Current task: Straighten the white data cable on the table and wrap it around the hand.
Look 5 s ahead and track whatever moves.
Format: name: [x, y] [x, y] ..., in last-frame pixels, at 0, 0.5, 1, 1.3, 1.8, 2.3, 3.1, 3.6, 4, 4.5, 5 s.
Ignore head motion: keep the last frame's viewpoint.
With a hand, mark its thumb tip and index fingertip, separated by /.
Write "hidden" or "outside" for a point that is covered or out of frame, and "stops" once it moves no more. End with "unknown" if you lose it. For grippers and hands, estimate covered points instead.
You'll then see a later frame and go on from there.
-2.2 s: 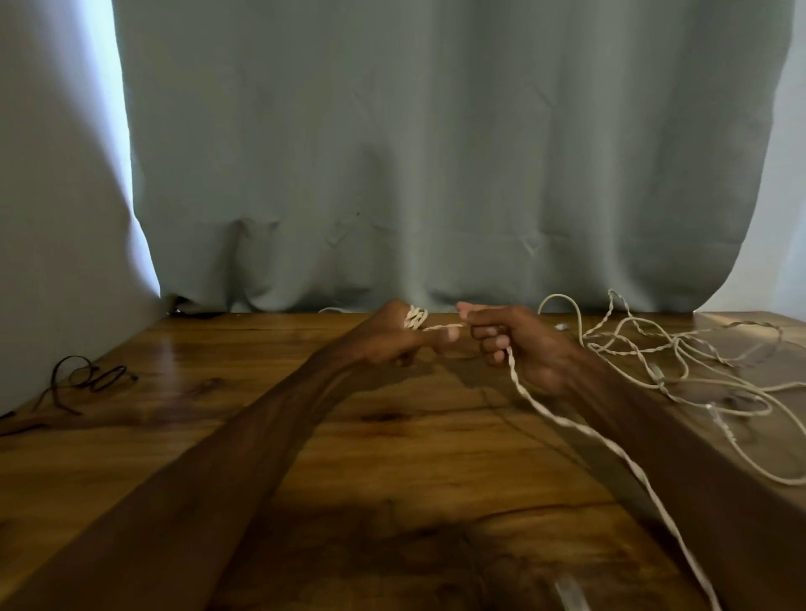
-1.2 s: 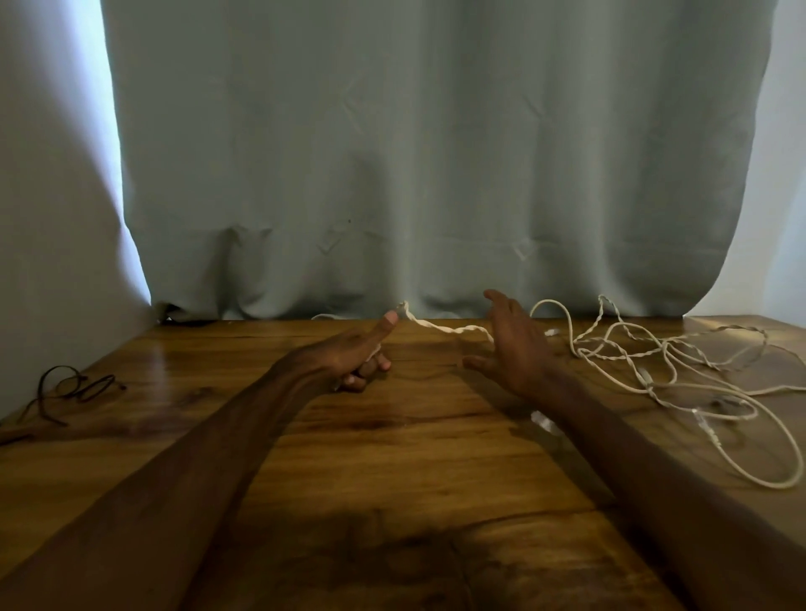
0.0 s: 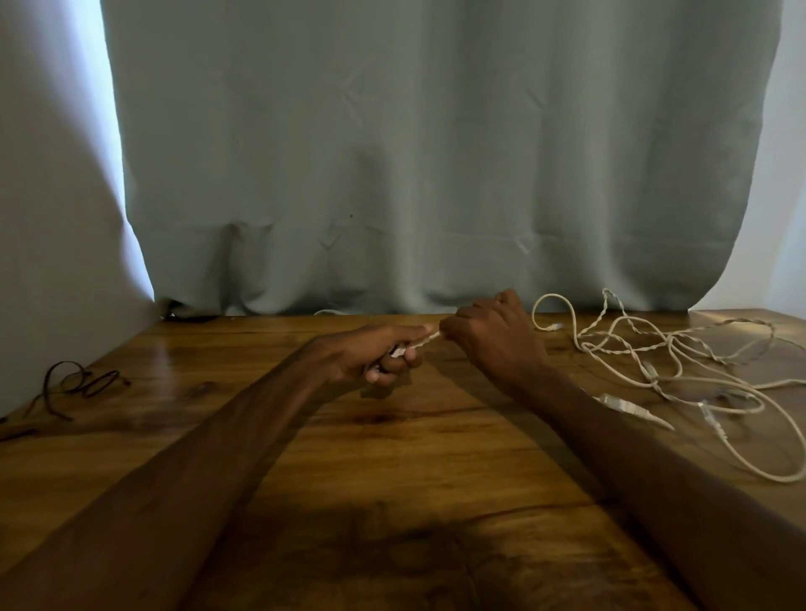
white twisted data cable: [413, 344] [410, 341] [395, 330] [375, 330] [414, 327] [434, 340] [361, 314] [395, 335] [418, 346] [429, 346] [445, 345]
left hand: [431, 329]/[412, 357] [436, 319]/[433, 348] [405, 303]/[414, 300] [371, 304]/[380, 298] [427, 317]/[441, 349] [459, 307]/[472, 339] [372, 295]/[389, 295] [419, 316]/[426, 351] [445, 312]/[445, 361] [454, 310]/[442, 339] [441, 294]/[450, 335]
right hand: [450, 335]/[447, 337] [438, 340]/[429, 341] [409, 371]/[406, 371] [388, 372]/[405, 390] [439, 316]/[431, 323] [460, 307]/[445, 326] [391, 377]/[382, 353] [416, 315]/[403, 338] [450, 307]/[457, 307] [453, 303]/[425, 329] [475, 298]/[457, 338]

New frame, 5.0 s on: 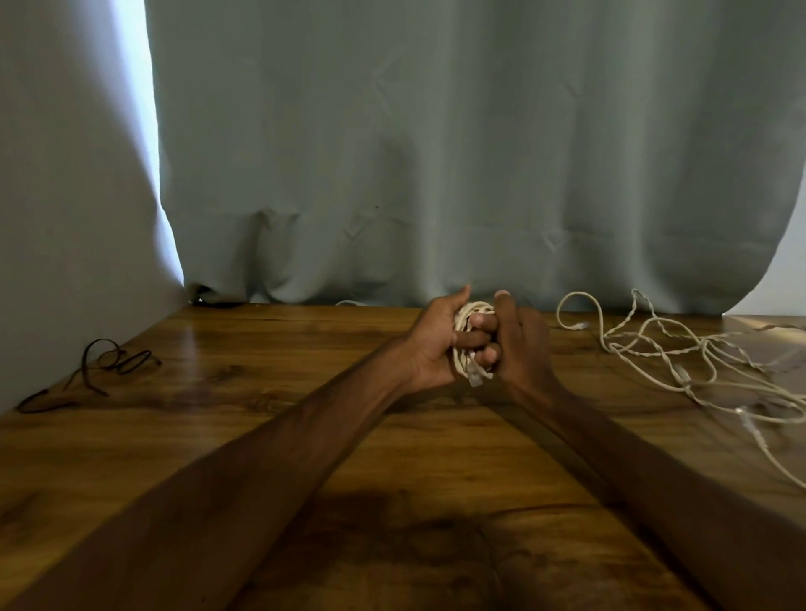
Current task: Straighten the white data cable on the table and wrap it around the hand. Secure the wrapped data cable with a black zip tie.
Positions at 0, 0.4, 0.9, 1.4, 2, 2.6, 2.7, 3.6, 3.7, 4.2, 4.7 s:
white twisted data cable: [471, 338] [467, 345] [470, 355] [462, 355] [459, 355] [429, 368] [399, 357] [122, 278] [119, 277] [106, 267] [110, 275]
left hand: [468, 287]/[477, 328] [469, 312]/[475, 344] [463, 326]/[478, 350] [463, 322]/[475, 356] [456, 316]/[470, 339] [442, 301]/[441, 341] [405, 299]/[402, 338] [89, 247]/[94, 270] [84, 246]/[90, 269] [81, 236]/[68, 255] [86, 243]/[78, 263]
right hand: [503, 291]/[484, 331] [497, 295]/[474, 344] [495, 299]/[477, 351] [489, 301]/[476, 350] [488, 303]/[469, 350] [452, 303]/[431, 355] [418, 298]/[389, 345] [165, 379]/[148, 341] [152, 375]/[123, 337] [135, 380]/[91, 364] [120, 374]/[92, 360]

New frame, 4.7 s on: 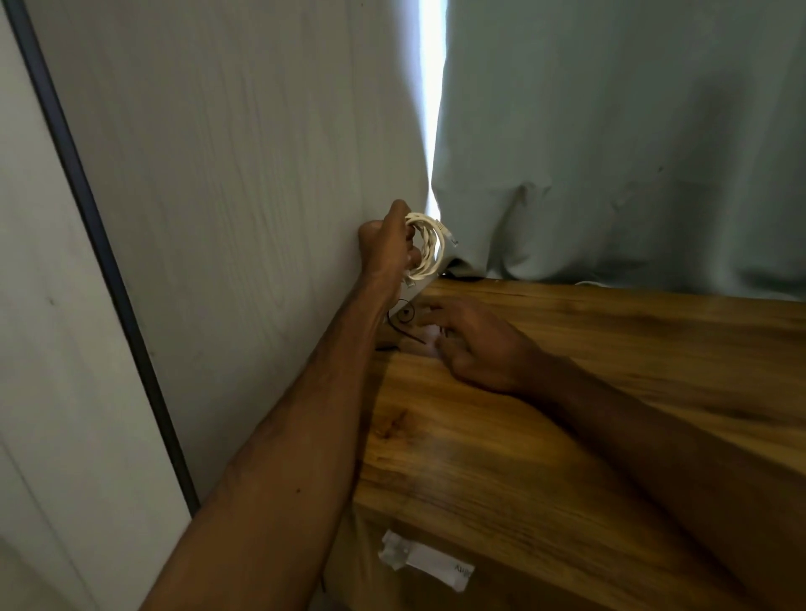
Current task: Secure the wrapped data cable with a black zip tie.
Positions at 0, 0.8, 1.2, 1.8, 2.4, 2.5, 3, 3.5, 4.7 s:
white twisted data cable: [424, 246] [479, 284] [595, 314] [603, 311] [609, 320] [613, 324] [635, 334] [627, 326] [657, 327]
black zip tie: [387, 349] [511, 342] [628, 307] [630, 331] [631, 327] [639, 319] [660, 306] [651, 292] [682, 281]
left hand: [408, 219]/[409, 235] [471, 244]/[472, 269] [587, 263]/[588, 297] [583, 264]/[600, 294] [600, 271]/[599, 301] [604, 274]/[606, 301] [626, 276]/[628, 307] [621, 272]/[625, 290] [652, 271]/[664, 283]
right hand: [433, 331]/[412, 316] [520, 350]/[505, 338] [628, 316]/[620, 299] [642, 336]/[620, 325] [648, 338]/[645, 328] [648, 331]/[652, 320] [657, 313]/[677, 298] [660, 305]/[656, 301] [692, 268]/[695, 265]

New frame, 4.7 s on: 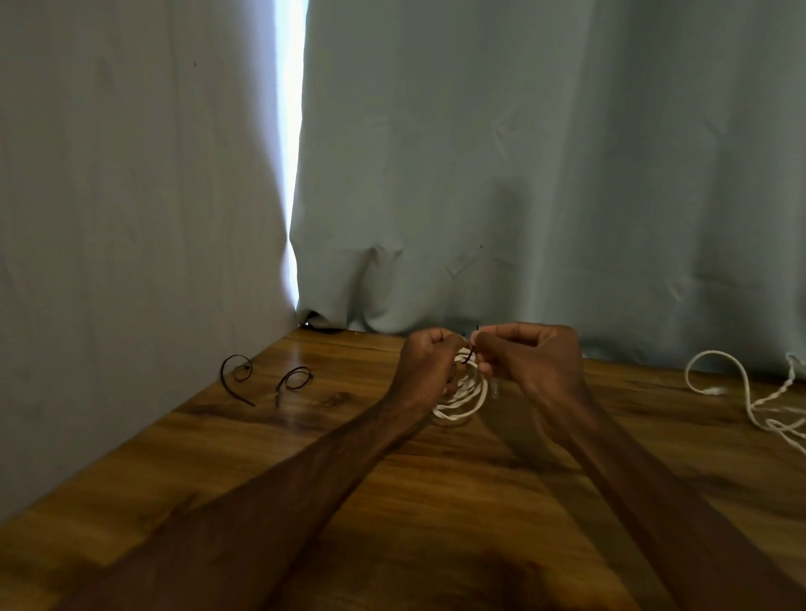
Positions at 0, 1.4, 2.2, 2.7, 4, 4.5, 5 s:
white twisted data cable: [462, 387] [457, 383] [454, 385] [455, 387] [458, 377] [448, 371] [454, 366]
black zip tie: [469, 350] [471, 353] [469, 363] [469, 365] [484, 344] [474, 345] [483, 349]
left hand: [458, 337]/[467, 348] [464, 337]/[470, 344] [464, 343]/[468, 355] [470, 345]/[465, 360] [477, 352]/[472, 355] [467, 355]/[457, 349] [478, 358]/[467, 349]
right hand: [478, 339]/[481, 336] [481, 349]/[478, 344] [478, 354]/[473, 352] [482, 359]/[477, 351] [492, 331]/[491, 328] [486, 345]/[481, 343] [500, 358]/[492, 347]

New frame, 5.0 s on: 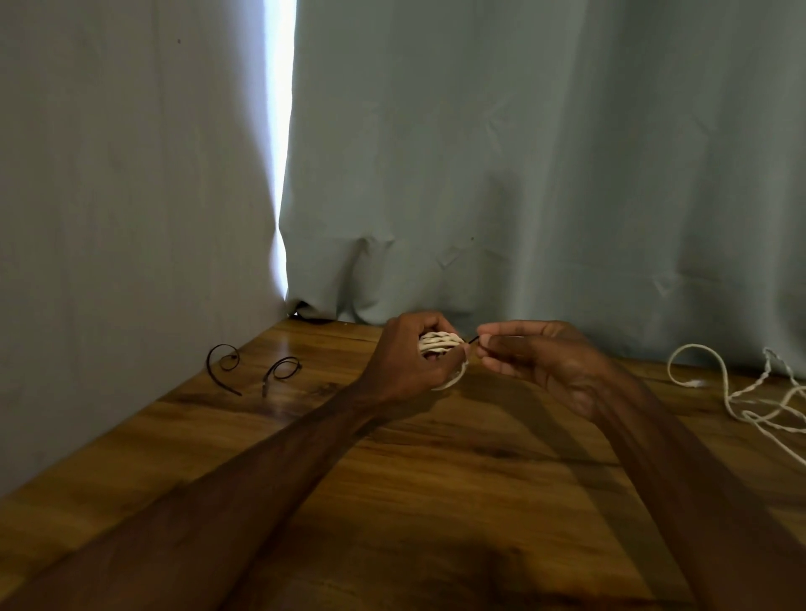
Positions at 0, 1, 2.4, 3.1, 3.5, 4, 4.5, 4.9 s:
white twisted data cable: [443, 357] [448, 361] [447, 365] stops

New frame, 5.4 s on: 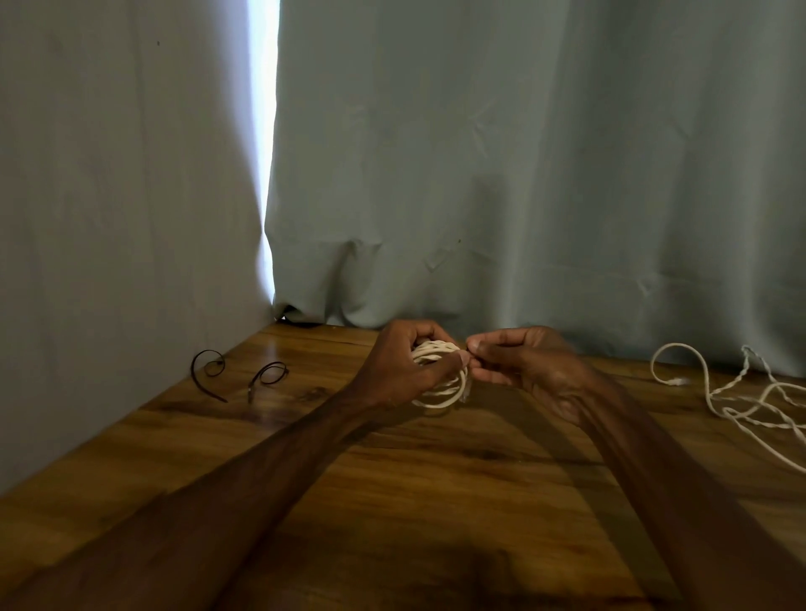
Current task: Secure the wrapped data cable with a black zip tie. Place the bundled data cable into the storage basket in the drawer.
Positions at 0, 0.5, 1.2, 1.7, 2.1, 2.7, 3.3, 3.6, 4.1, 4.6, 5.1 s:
white twisted data cable: [441, 374] [438, 373] [442, 371] [443, 365] [474, 384] outside outside outside outside outside hidden
black zip tie: [465, 349] [463, 347] [463, 344] [457, 340] [485, 350] outside outside outside outside hidden hidden
left hand: [464, 356]/[453, 351] [461, 353]/[450, 348] [461, 348]/[451, 345] [450, 333]/[449, 340] [446, 336]/[457, 371] outside outside outside outside [711, 514]/[703, 509] [676, 480]/[681, 479]
right hand: [477, 353]/[468, 348] [472, 350]/[465, 348] [471, 345]/[464, 341] [457, 364]/[452, 343] [491, 374]/[488, 368] outside outside outside outside outside outside

